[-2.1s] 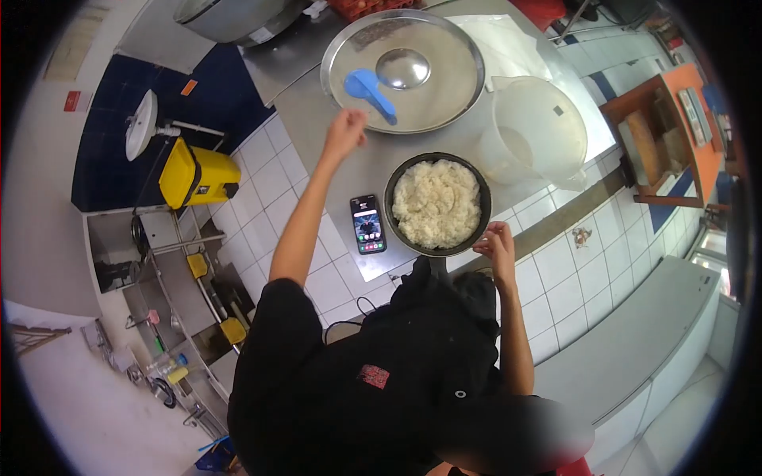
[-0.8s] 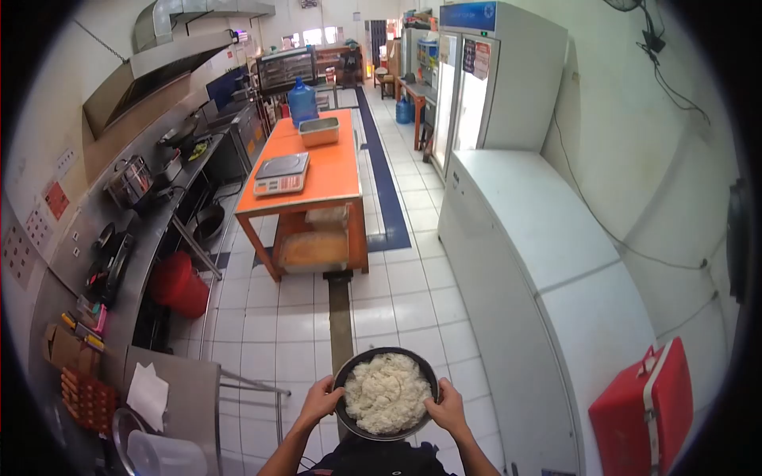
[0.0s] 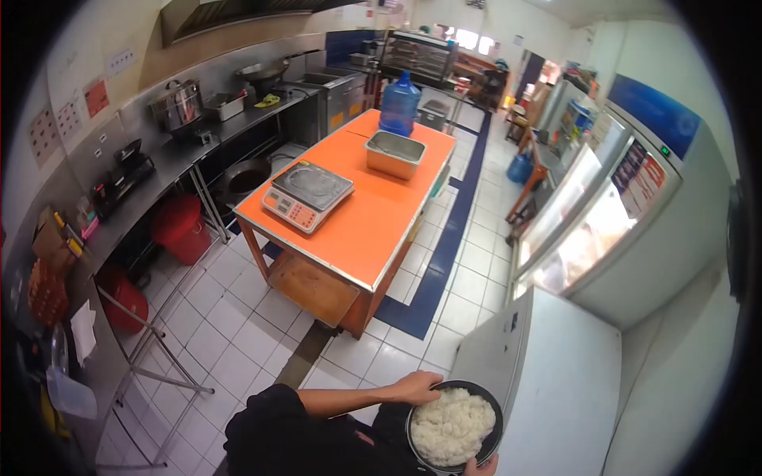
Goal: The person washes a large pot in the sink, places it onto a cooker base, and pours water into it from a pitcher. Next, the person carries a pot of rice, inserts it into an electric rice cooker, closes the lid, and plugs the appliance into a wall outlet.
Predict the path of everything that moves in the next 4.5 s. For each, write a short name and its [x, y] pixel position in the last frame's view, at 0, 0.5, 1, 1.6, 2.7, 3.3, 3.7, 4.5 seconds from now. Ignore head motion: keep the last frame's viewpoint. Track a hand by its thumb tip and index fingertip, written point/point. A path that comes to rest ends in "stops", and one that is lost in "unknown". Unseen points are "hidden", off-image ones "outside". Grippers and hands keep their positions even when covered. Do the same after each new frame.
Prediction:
dark inner pot of rice: [454, 427] [483, 249] [507, 179] [514, 133] [506, 101] [497, 88] [488, 77] [449, 62]
left hand: [437, 393]/[434, 387] [459, 233]/[452, 236] [493, 162]/[489, 165] [499, 130]/[500, 131] [499, 99]/[498, 99] [491, 83]/[489, 83] [482, 76]/[481, 77] [446, 64]/[445, 64]
right hand: [468, 456]/[489, 450] [510, 266]/[510, 257] [522, 192]/[525, 192] [528, 135]/[530, 136] [514, 105]/[515, 105] [503, 93]/[504, 92] [494, 79]/[494, 78] [452, 61]/[452, 61]

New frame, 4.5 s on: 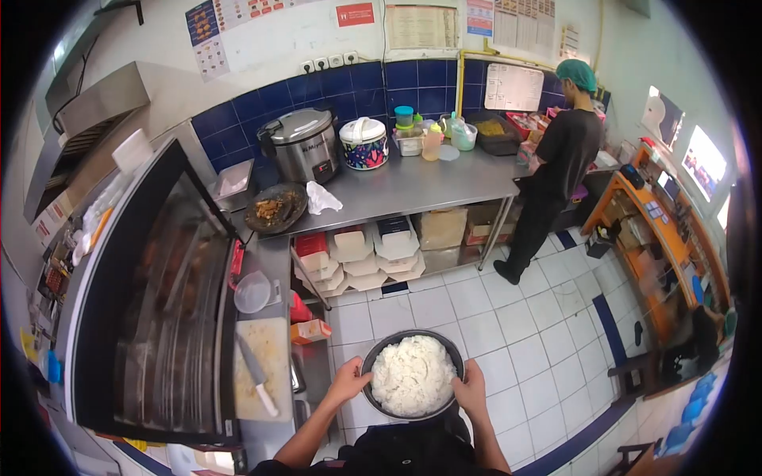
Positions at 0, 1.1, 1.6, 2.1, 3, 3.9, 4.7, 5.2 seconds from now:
dark inner pot of rice: [413, 375] [399, 172] [406, 177] [405, 177] [406, 179] [389, 137] [359, 119] [359, 120]
left hand: [373, 376]/[362, 375] [377, 171]/[378, 176] [355, 125]/[350, 121] [362, 118]/[354, 110] [366, 76]/[365, 77] [368, 140]/[366, 141] [345, 123]/[344, 123] [344, 119]/[345, 121]
right hand: [458, 378]/[462, 374] [421, 174]/[423, 172] [427, 174]/[429, 173] [427, 174]/[429, 173] [427, 175]/[429, 175] [413, 137]/[415, 138] [378, 116]/[381, 116] [378, 119]/[382, 119]

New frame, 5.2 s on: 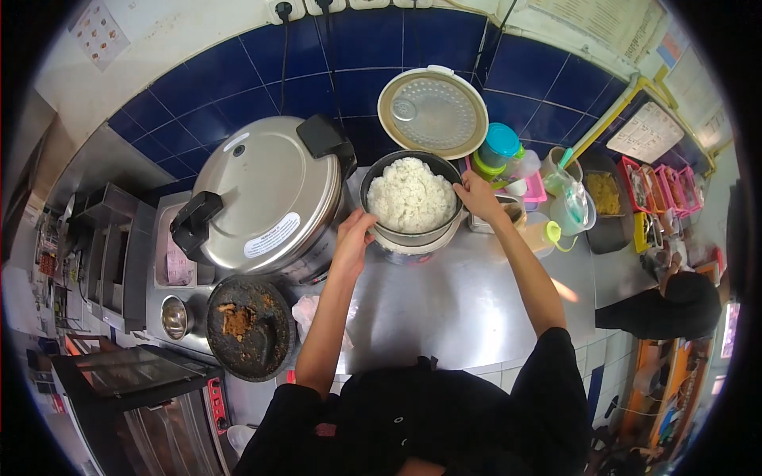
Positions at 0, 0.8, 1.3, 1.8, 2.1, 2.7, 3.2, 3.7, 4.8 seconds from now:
floral rice cooker with white lid: [414, 219] [414, 219] [414, 219] [414, 219] [414, 219] [414, 219] [406, 217] [414, 212] [403, 282]
left hand: [374, 215]/[376, 210] [383, 220]/[371, 214] [384, 247]/[363, 220] [387, 248]/[364, 215] [388, 248]/[363, 216] [397, 250]/[366, 219] [387, 297]/[367, 258] [359, 302]/[351, 274] [383, 306]/[380, 287]
right hand: [455, 187]/[464, 186] [455, 191]/[466, 188] [456, 187]/[466, 180] [455, 188]/[458, 178] [455, 189]/[454, 179] [452, 188]/[455, 185] [463, 102]/[484, 75] [436, 247]/[430, 218] [407, 353]/[411, 334]

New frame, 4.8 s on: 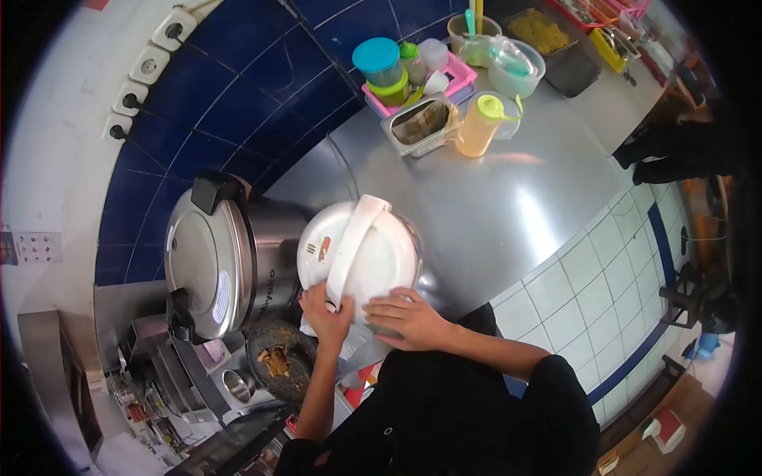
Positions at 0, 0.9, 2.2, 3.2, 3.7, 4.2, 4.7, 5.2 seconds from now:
floral rice cooker with white lid: [360, 259] [369, 291] [359, 309] [390, 373] [384, 329] [383, 306] [374, 286] [374, 286]
grey power cord with plug: [343, 164] [336, 175] [186, 197] [442, 287] [461, 277] [469, 280] [484, 236] [489, 264]
left hand: [344, 297]/[329, 283] [357, 330]/[333, 324] [353, 325]/[336, 317] [494, 353]/[430, 341] [480, 324]/[470, 319] [483, 334]/[464, 331] [514, 337]/[507, 330] [522, 322]/[524, 312]
right hand: [382, 336]/[371, 317] [312, 169]/[319, 171] [178, 271]/[175, 244] [458, 358]/[448, 349] [338, 347]/[341, 322] [336, 344]/[349, 314] [485, 242]/[478, 216] [471, 245]/[461, 222]

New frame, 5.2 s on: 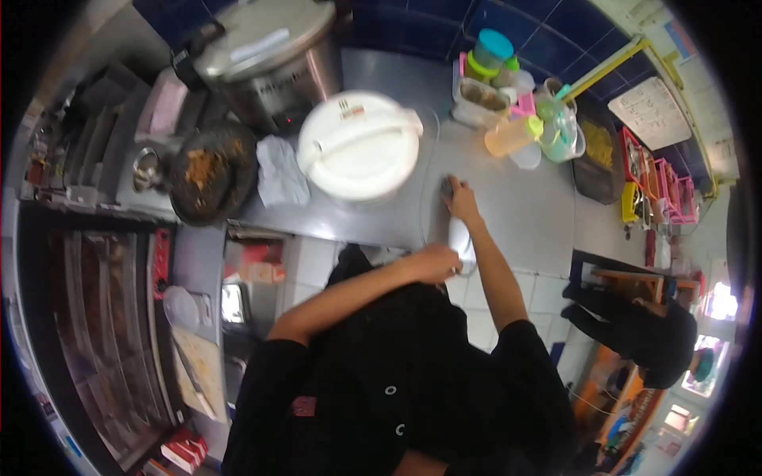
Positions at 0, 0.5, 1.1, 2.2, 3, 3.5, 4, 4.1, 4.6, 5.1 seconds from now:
grey power cord with plug: [443, 226] [486, 156] [440, 21] [393, 21] [392, 15] stops
left hand: [449, 276]/[455, 271] [306, 229]/[323, 187] [254, 227]/[249, 215] unknown
right hand: [444, 198]/[452, 175] [507, 46]/[509, 54] outside outside unknown

